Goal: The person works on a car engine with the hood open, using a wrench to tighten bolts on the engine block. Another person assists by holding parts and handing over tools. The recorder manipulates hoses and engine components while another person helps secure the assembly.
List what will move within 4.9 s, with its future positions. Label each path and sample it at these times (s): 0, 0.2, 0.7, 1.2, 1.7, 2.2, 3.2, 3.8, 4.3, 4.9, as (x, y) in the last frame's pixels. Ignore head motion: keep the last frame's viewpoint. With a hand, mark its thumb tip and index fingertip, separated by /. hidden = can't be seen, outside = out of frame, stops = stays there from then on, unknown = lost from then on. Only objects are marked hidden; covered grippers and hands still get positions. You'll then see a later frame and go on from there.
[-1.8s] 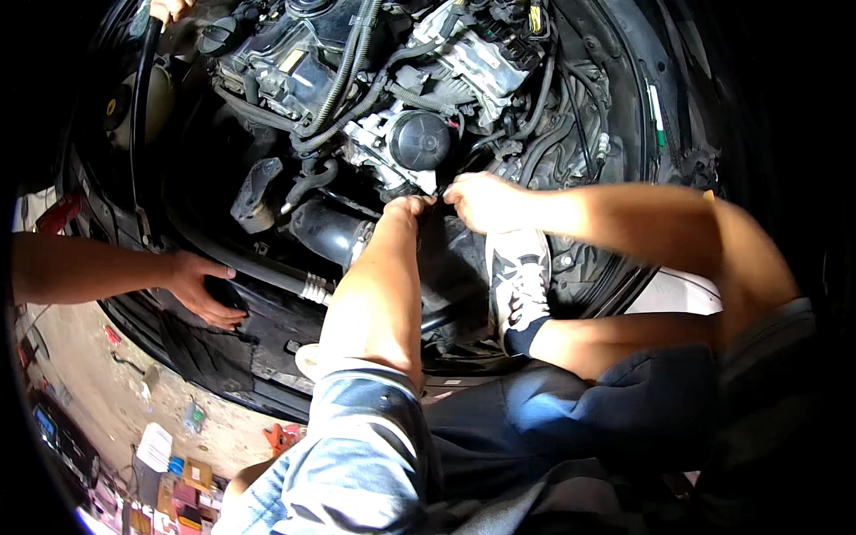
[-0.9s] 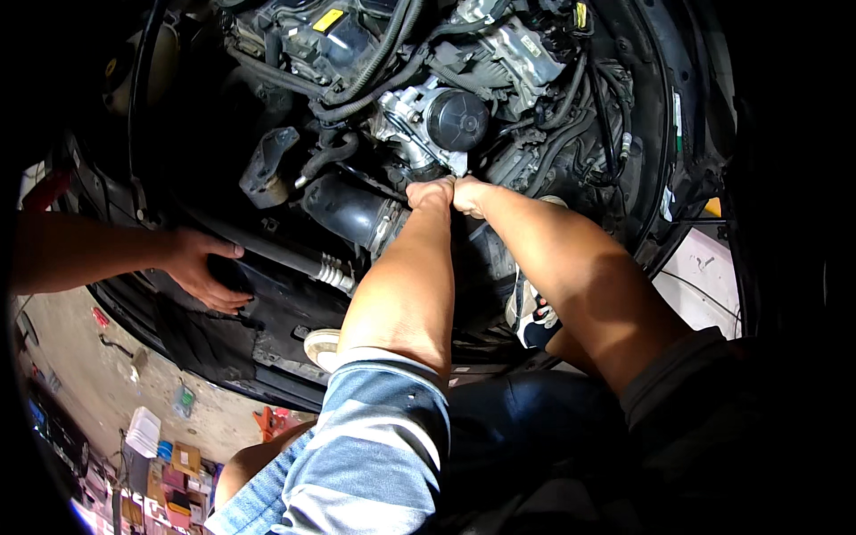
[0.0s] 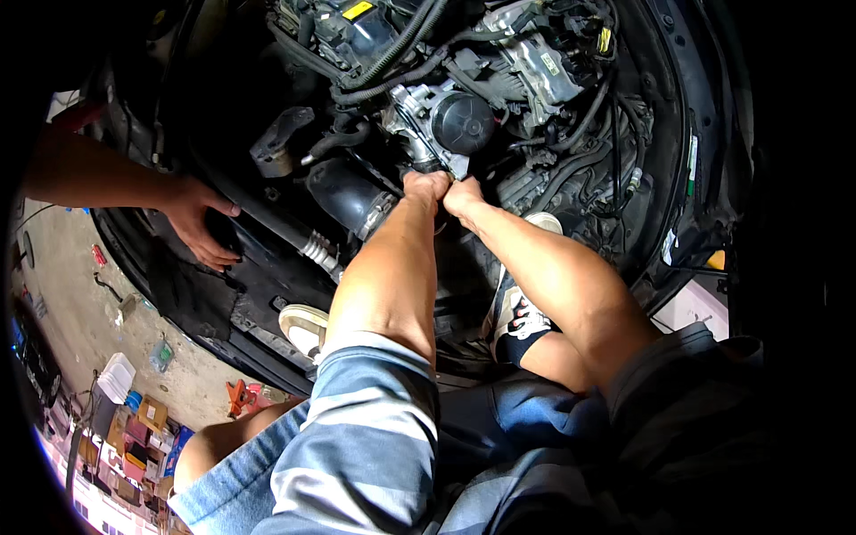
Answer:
black-handled screwdriver: hidden hidden hidden (682, 194) (678, 193) (698, 198) (597, 185) (572, 191) (603, 155) (602, 150)
black coolant hose: (425, 167) (437, 161) (438, 160) (455, 176) (455, 176) hidden hidden hidden hidden hidden
left hand: (450, 181)/(435, 180) (459, 170)/(447, 175) (445, 167)/(425, 165) (543, 191)/(537, 162) (578, 189)/(575, 180) (597, 201)/(590, 189) (563, 134)/(570, 132) (562, 143)/(569, 140) (571, 122)/(583, 122) (564, 125)/(578, 128)
right hand: (446, 177)/(450, 178) (456, 170)/(458, 172) (486, 217)/(496, 201) (694, 223)/(698, 221) (670, 216)/(680, 205) (688, 202)/(694, 206) (653, 241)/(632, 194) (596, 255)/(585, 209) (633, 200)/(630, 163) (629, 179)/(631, 155)

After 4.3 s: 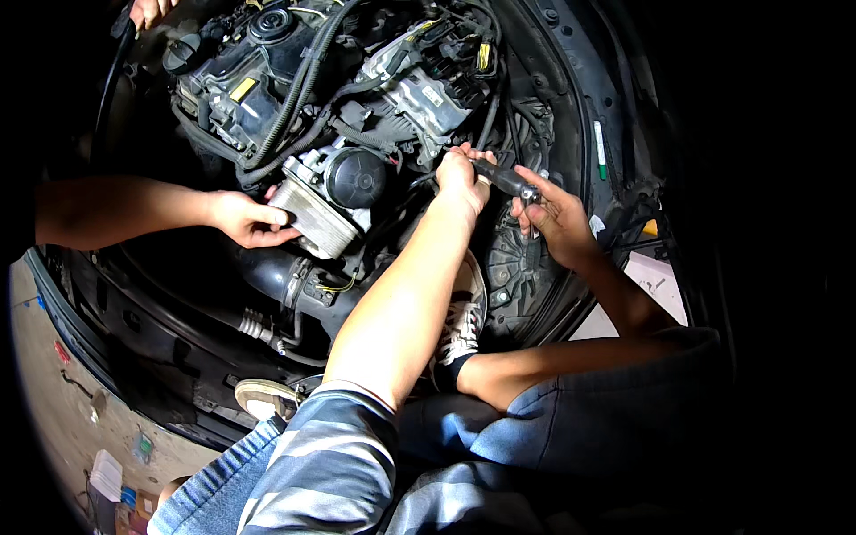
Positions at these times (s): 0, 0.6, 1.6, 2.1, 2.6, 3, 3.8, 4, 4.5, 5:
black-handled screwdriver: (490, 171) (488, 167) (485, 149) (470, 151) (474, 148) (431, 57) (410, 58) (411, 54) (397, 58) (409, 42)
left hand: (455, 147)/(466, 143) (449, 151)/(463, 150) (448, 146)/(465, 143) (450, 161)/(463, 157) (443, 141)/(455, 137) (392, 55)/(402, 51) (388, 61)/(396, 57) (390, 60)/(396, 55) (375, 58)/(398, 51) (447, 95)/(441, 88)
right hand: (528, 206)/(517, 171) (519, 187)/(517, 162) (523, 161)/(508, 142) (496, 162)/(491, 137) (500, 164)/(491, 141) (457, 69)/(451, 43) (426, 58)/(422, 40) (429, 53)/(419, 35) (409, 49)/(412, 34) (431, 46)/(424, 22)

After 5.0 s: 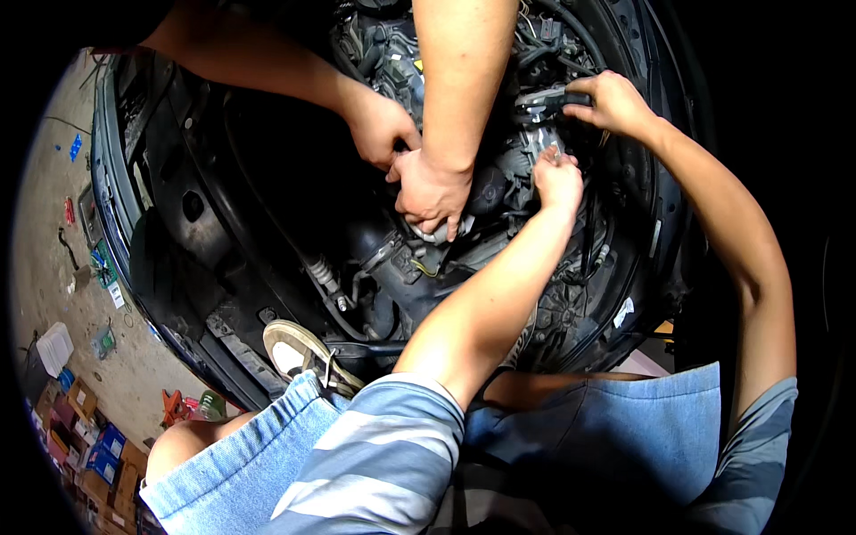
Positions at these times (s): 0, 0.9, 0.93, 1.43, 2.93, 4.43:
black-handled screwdriver: (556, 100) (537, 109) (542, 110) (545, 119) (622, 105) (596, 79)
left hand: (562, 154)/(556, 145) (534, 221)/(526, 212) (527, 225)/(516, 216) (384, 227)/(377, 223) (508, 167)/(505, 148) (523, 183)/(519, 158)
right hand: (573, 112)/(572, 90) (558, 123)/(561, 102) (560, 124)/(563, 102) (565, 127)/(568, 108) (618, 111)/(622, 102) (601, 81)/(610, 79)

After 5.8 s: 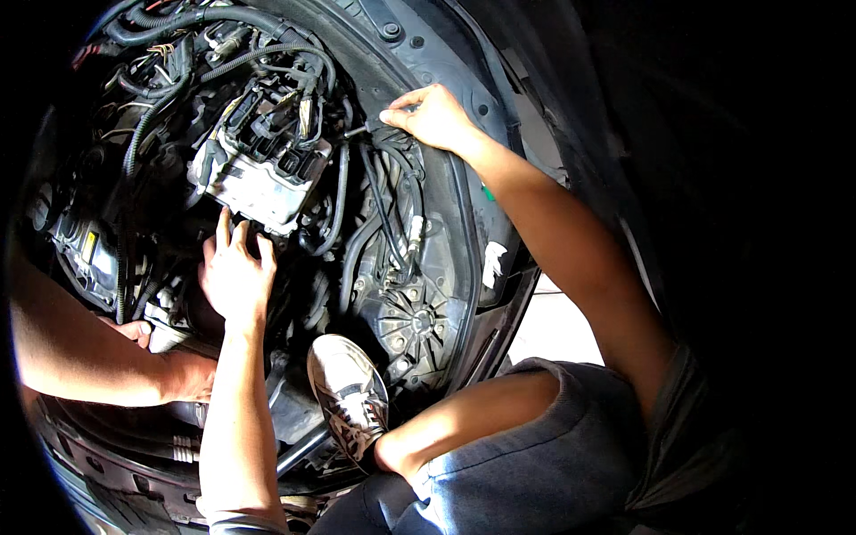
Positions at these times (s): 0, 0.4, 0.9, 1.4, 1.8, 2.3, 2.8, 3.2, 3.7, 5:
black-handled screwdriver: (374, 126) (367, 127) (383, 126) (374, 121) (376, 120) (386, 121) (337, 229) (332, 224) (326, 218) (319, 223)
left hand: (258, 237)/(243, 224) (260, 236)/(243, 225) (259, 237)/(243, 228) (262, 235)/(247, 226) (261, 239)/(246, 231) (267, 251)/(253, 230) (307, 226)/(324, 222) (304, 230)/(316, 220) (306, 228)/(315, 223) (297, 227)/(312, 215)
right hand: (383, 119)/(394, 112) (381, 128)/(383, 110) (398, 104)/(418, 115) (381, 112)/(398, 98) (389, 131)/(388, 103) (393, 125)/(403, 103) (351, 246)/(356, 220) (343, 239)/(346, 214) (344, 232)/(342, 201) (330, 242)/(330, 214)

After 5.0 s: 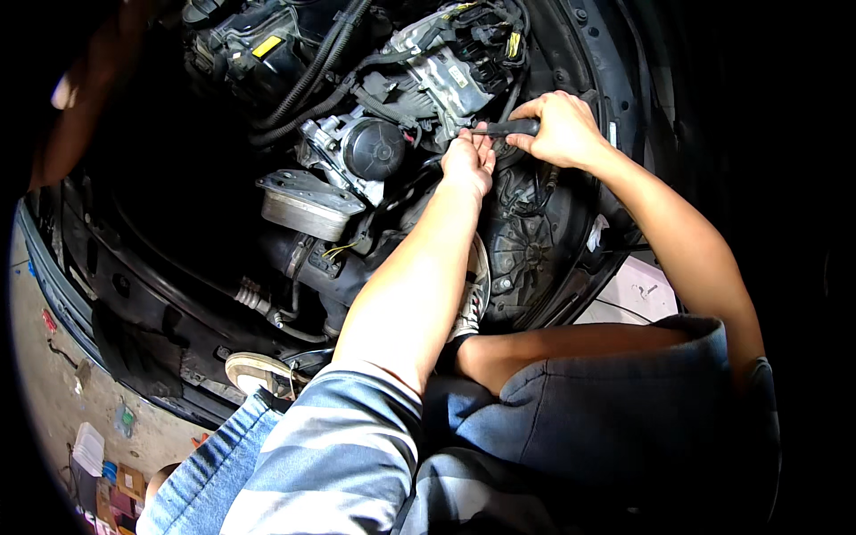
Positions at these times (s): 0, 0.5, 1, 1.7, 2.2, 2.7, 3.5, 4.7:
black-handled screwdriver: (492, 128) (572, 183) hidden hidden hidden hidden hidden hidden
left hand: (458, 129)/(477, 124) (548, 157)/(546, 155) (590, 232)/(587, 211) (234, 196)/(229, 144) (282, 164)/(279, 139) (299, 228)/(301, 209) (311, 225)/(308, 228) (309, 172)/(312, 142)
right hand: (515, 139)/(518, 120) (572, 213)/(587, 195) (598, 192)/(608, 181) (530, 208)/(515, 178) (361, 225)/(366, 205) (382, 157)/(399, 117) (365, 161)/(389, 117) (363, 163)/(390, 117)

